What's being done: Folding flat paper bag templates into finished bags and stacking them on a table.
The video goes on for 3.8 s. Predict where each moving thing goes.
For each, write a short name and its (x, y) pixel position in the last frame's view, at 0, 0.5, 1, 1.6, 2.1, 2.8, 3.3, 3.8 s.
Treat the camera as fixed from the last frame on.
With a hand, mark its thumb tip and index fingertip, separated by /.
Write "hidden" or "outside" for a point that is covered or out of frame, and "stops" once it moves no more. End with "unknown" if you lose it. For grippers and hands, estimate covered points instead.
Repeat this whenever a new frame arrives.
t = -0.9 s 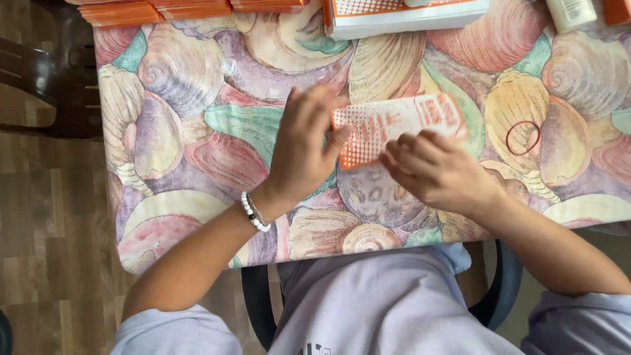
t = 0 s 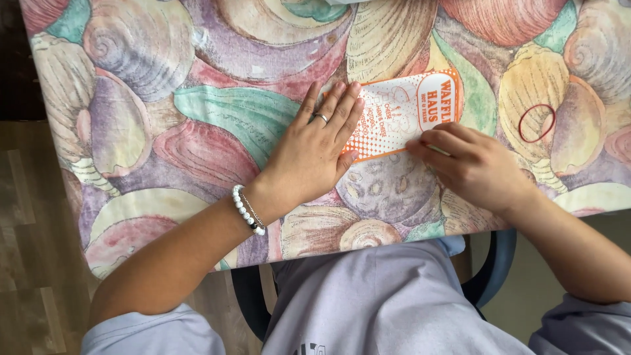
left hand: (359, 154)/(365, 100) (360, 155)/(362, 98) (358, 155)/(372, 110) (354, 160)/(353, 99) (351, 160)/(355, 101) (350, 160)/(368, 120) (346, 156)/(374, 148) (351, 161)/(367, 101)
right hand: (429, 154)/(410, 149) (374, 106)/(361, 81) (467, 81)/(451, 84) (424, 153)/(415, 143) (461, 136)/(440, 139) (457, 139)/(444, 135) (453, 139)/(444, 134) (410, 123)/(403, 98)

